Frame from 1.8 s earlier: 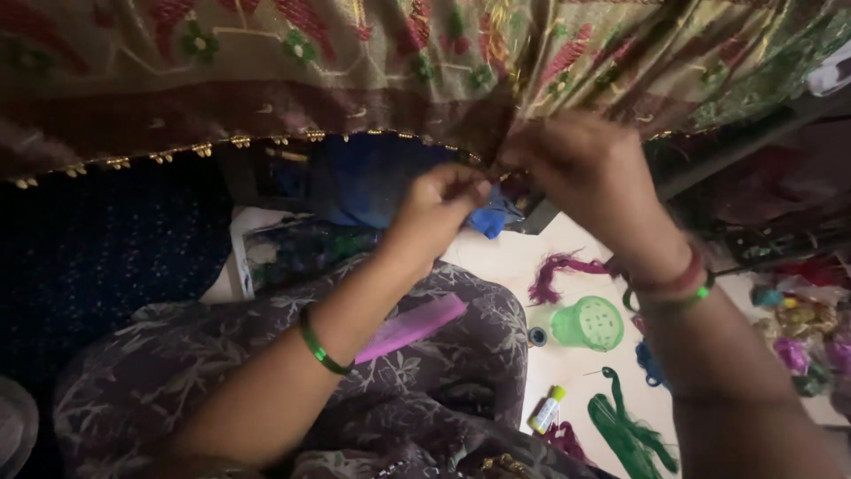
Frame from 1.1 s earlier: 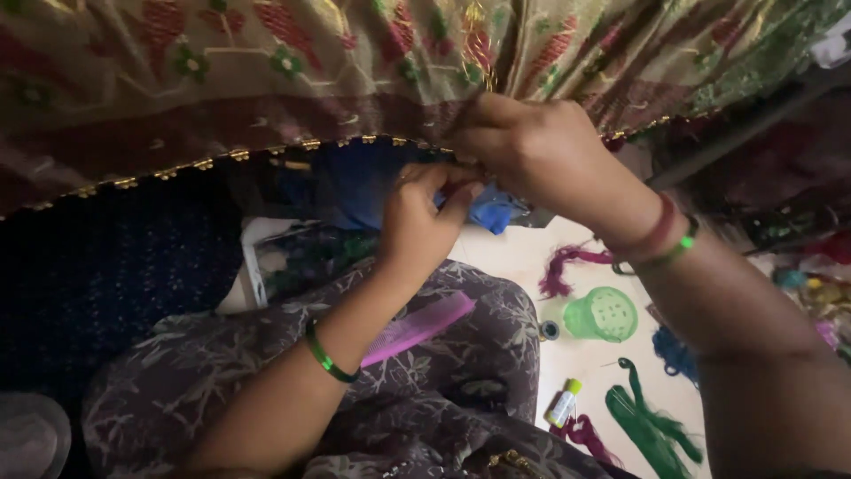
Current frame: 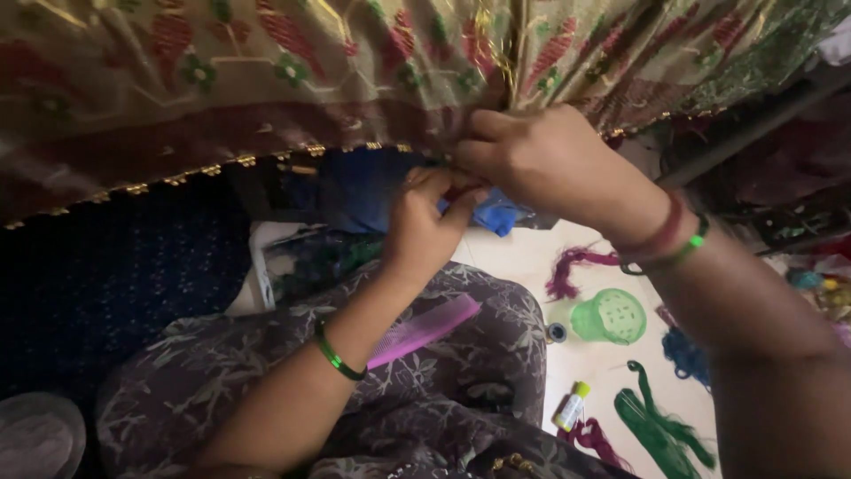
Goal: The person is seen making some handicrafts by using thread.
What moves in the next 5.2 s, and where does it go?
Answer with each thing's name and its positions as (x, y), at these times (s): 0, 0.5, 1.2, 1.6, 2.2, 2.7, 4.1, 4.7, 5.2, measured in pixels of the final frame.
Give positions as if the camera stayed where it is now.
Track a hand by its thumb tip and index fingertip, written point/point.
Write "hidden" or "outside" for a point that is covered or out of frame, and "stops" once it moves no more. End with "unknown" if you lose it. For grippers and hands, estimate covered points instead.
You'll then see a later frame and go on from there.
maroon silk thread bundle: (462, 238) (463, 239) (481, 238) (508, 185) hidden hidden (500, 228) (493, 220) (528, 185)
left hand: (479, 195)/(471, 190) (495, 194)/(496, 191) (504, 197)/(489, 196) (501, 200)/(493, 193) (510, 201)/(503, 197) (493, 195)/(486, 192) (483, 211)/(496, 195) (482, 187)/(471, 187) (513, 192)/(510, 183)
right hand: (484, 176)/(467, 163) (513, 185)/(517, 177) (517, 190)/(513, 191) (518, 195)/(517, 193) (526, 196)/(525, 182) (511, 195)/(504, 178) (532, 211)/(537, 200) (548, 217)/(529, 197) (541, 183)/(545, 164)

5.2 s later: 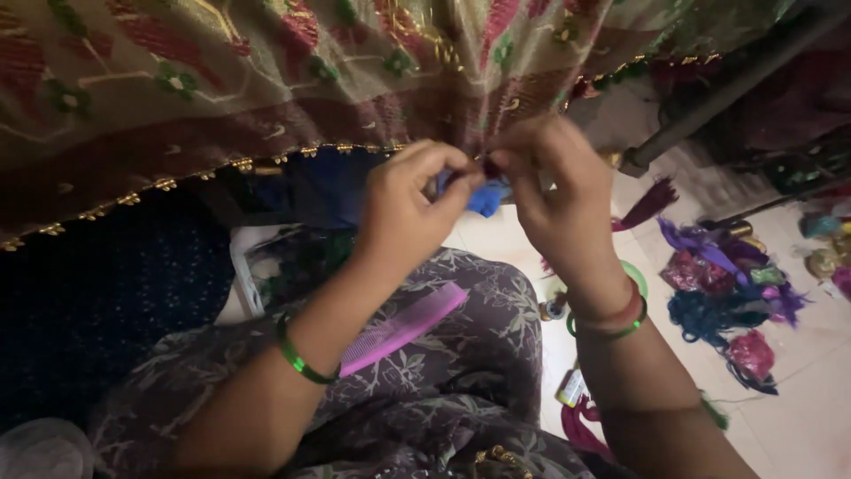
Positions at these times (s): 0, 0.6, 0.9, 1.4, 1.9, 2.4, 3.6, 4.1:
black-handled scissors: hidden hidden hidden hidden hidden (520, 401) (618, 209) (557, 162)
maroon silk thread bundle: (489, 169) (450, 230) (461, 227) (469, 217) (438, 207) (449, 203) (450, 183) (453, 203)
left hand: (475, 178)/(472, 168) (468, 178)/(457, 172) (487, 192)/(479, 186) (438, 175)/(434, 175) (447, 169)/(442, 167) (439, 155)/(434, 162) (469, 132)/(471, 132) (463, 158)/(469, 156)
right hand: (502, 165)/(502, 145) (491, 179)/(486, 163) (503, 195)/(503, 182) (509, 184)/(516, 186) (503, 396)/(489, 380) (561, 436)/(541, 420) (642, 275)/(652, 239) (597, 213)/(596, 157)

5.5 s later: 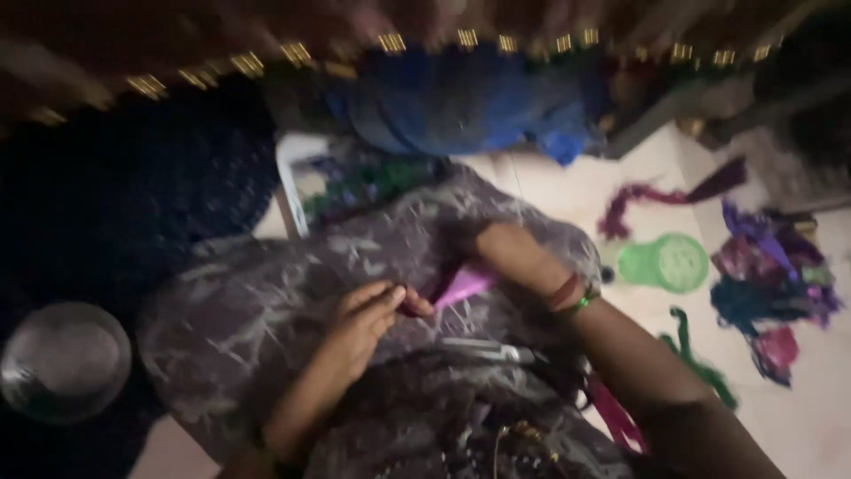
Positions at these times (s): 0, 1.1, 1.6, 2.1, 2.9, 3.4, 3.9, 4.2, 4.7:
pink plastic comb: (459, 286) (502, 259) stops
maroon silk thread bundle: (416, 303) (678, 186) (613, 192) (609, 163) (582, 144) (598, 142) (582, 139) (571, 137) (583, 109)
left hand: (397, 290)/(415, 301) (494, 206)/(488, 206) (570, 64)/(552, 28) (590, 114)/(579, 42) (574, 125)/(573, 107) (575, 123)/(577, 107) (586, 112)/(554, 42) (591, 90)/(603, 74) (553, 77)/(577, 71)
right hand: (474, 250)/(452, 247) outside (651, 171)/(652, 167) (661, 114)/(655, 107) (588, 130)/(583, 137) (629, 123)/(634, 106) (647, 113)/(668, 87) (658, 79)/(675, 63) outside

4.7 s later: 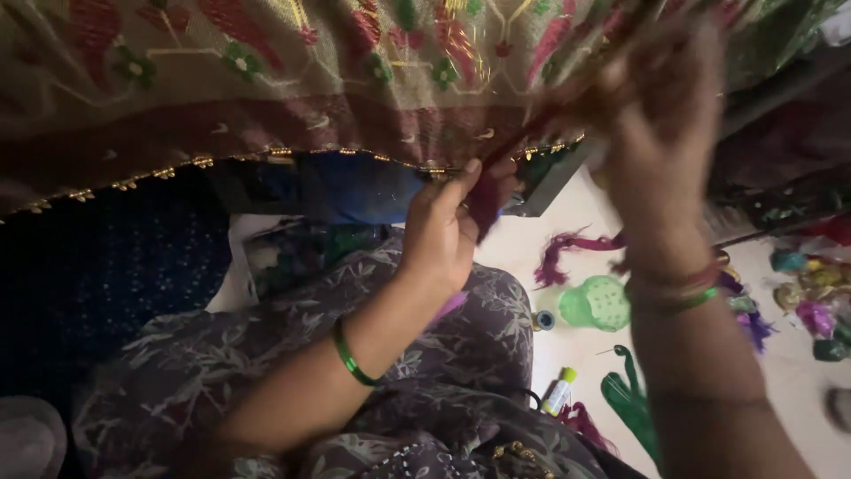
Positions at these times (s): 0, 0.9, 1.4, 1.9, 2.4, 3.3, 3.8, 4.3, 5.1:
pink plastic comb: (448, 306) (448, 306) (448, 306) (448, 306) (404, 329) (565, 240) (568, 214) (561, 244) (612, 256)
maroon silk thread bundle: (489, 189) (481, 231) (472, 207) (472, 250) (464, 200) (463, 218) (460, 204) (469, 216) (491, 236)
left hand: (466, 165)/(486, 159) (484, 199)/(491, 200) (462, 210)/(466, 222) (497, 188)/(487, 182) (483, 174)/(487, 186) (487, 177)/(491, 188) (484, 183)/(483, 194) (483, 181)/(484, 193) (493, 189)/(492, 204)
right hand: (611, 71)/(649, 25) (513, 290)/(497, 291) (482, 165)/(470, 175) (499, 204)/(473, 216) (429, 350)/(408, 333) (543, 256)/(516, 250) (551, 219)/(527, 205) (544, 253)/(519, 244) (579, 250)/(615, 244)

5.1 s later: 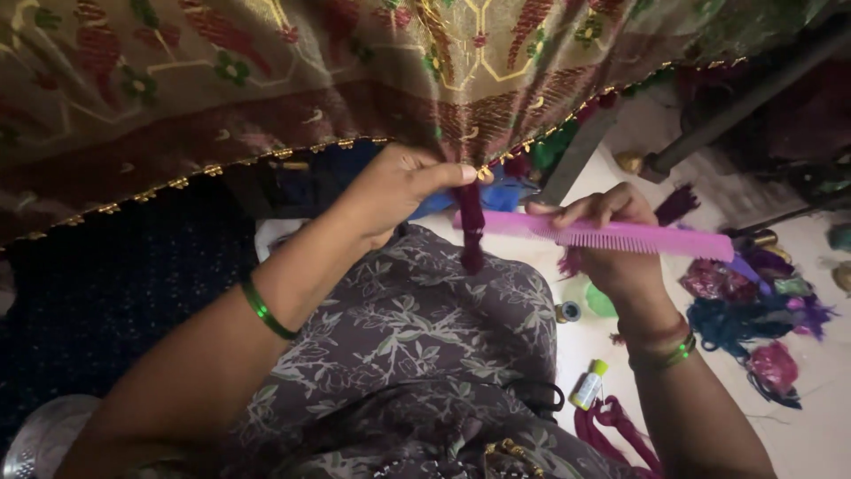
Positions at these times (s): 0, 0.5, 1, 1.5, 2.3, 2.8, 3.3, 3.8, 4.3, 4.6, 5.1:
pink plastic comb: (592, 234) (379, 364) stops
maroon silk thread bundle: (471, 224) (449, 173) (468, 206) (487, 208) (471, 189) (439, 218) (432, 229) (438, 202) (432, 217) (437, 178) (420, 172)
left hand: (467, 175)/(469, 190) (450, 182)/(460, 193) (450, 181)/(446, 175) (467, 164)/(472, 165) (467, 165)/(478, 174) (434, 156)/(451, 166) (449, 171)/(461, 169) (444, 161)/(461, 168) (455, 173)/(460, 176) (445, 164)/(449, 160) (431, 168)/(424, 155)
right hand: (565, 230)/(602, 221) (498, 250)/(488, 239) (491, 171)/(471, 196) (503, 167)/(496, 177) (486, 208)/(481, 206) (731, 222)/(732, 219) (444, 234)/(422, 185) (464, 240)/(468, 210) (475, 122)/(460, 99) (429, 144)/(401, 136) (413, 139)/(406, 127)

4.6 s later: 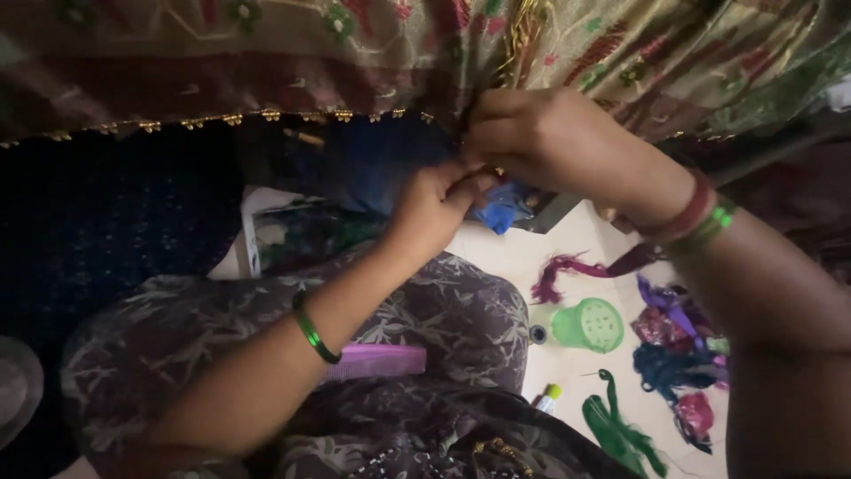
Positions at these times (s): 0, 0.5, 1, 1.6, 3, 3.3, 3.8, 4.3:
maroon silk thread bundle: (476, 196) (467, 187) (463, 197) hidden (478, 226) (479, 212) (487, 213) (509, 185)
left hand: (488, 184)/(490, 180) (479, 185)/(475, 172) (475, 188)/(479, 177) (472, 192)/(475, 182) (495, 196)/(491, 187) (485, 183)/(476, 183) (479, 185)/(471, 176) (506, 207)/(500, 197)
right hand: (497, 164)/(476, 151) (478, 156)/(476, 144) (525, 209)/(516, 189) (482, 163)/(477, 159) (519, 181)/(514, 180) (511, 182)/(510, 188) (509, 189)/(508, 191) (524, 206)/(528, 195)

